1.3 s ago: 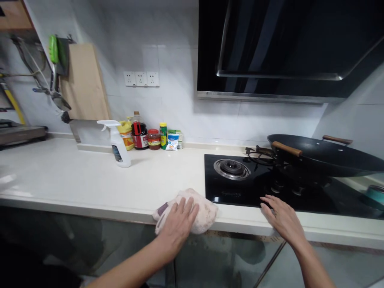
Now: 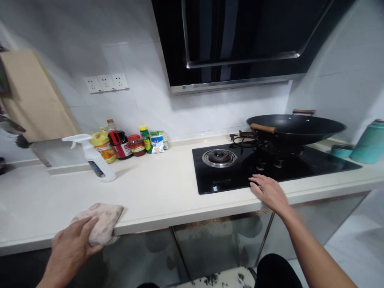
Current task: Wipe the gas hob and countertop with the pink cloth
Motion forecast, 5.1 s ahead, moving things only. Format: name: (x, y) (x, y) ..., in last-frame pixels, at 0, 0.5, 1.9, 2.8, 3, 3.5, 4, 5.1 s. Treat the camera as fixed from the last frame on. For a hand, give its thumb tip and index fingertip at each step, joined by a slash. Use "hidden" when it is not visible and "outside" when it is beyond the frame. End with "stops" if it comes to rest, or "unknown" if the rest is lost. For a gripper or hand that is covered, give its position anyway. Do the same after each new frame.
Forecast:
pink cloth: (101, 222) (147, 214) (224, 203) (272, 191) (306, 186) (296, 188) (217, 204) (284, 177)
left hand: (99, 234)/(103, 220) (148, 228)/(151, 212) (174, 187)/(174, 183) (177, 194)/(175, 189) stops
right hand: (252, 184)/(249, 179) (251, 183)/(249, 180) (214, 226)/(209, 196) (275, 207)/(268, 187) (310, 199)/(304, 179) (294, 204)/(286, 182) (219, 222)/(211, 199) (279, 177)/(276, 174)

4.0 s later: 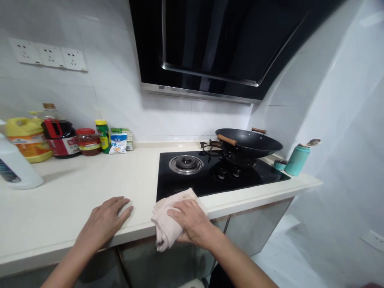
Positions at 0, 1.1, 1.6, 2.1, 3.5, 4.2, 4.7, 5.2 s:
pink cloth: (174, 218) (240, 187) (255, 178) (231, 166) (205, 170) (240, 186) (224, 190) (159, 202)
right hand: (174, 238)/(168, 213) (235, 187)/(234, 184) (251, 174)/(253, 172) (228, 163)/(229, 168) (198, 168)/(205, 170) (239, 187)/(241, 181) (214, 194)/(218, 185) (143, 216)/(150, 200)

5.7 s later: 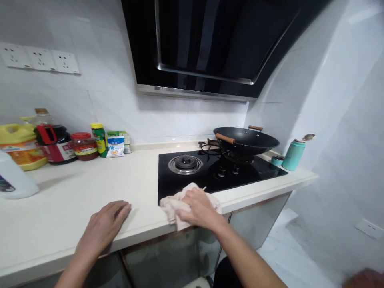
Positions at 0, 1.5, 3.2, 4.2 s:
pink cloth: (185, 206) hidden (269, 192) (145, 256)

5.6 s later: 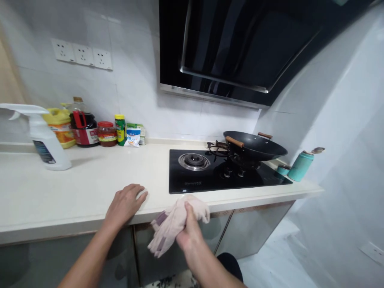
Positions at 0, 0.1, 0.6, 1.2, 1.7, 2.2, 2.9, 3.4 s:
pink cloth: (168, 223) (169, 222) (193, 193) (199, 191) (202, 193) (204, 194) stops

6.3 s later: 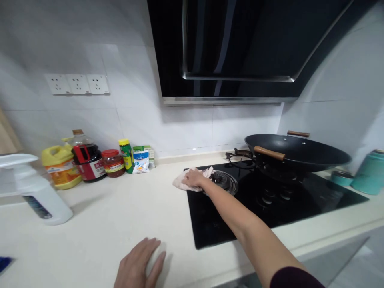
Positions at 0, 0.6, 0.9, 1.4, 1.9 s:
pink cloth: (191, 179) (220, 207) (237, 191) (239, 174) (239, 191)
right hand: (182, 182)/(186, 181) (216, 212)/(219, 212) (237, 192)/(229, 186) (229, 180)/(230, 173) (230, 192)/(230, 194)

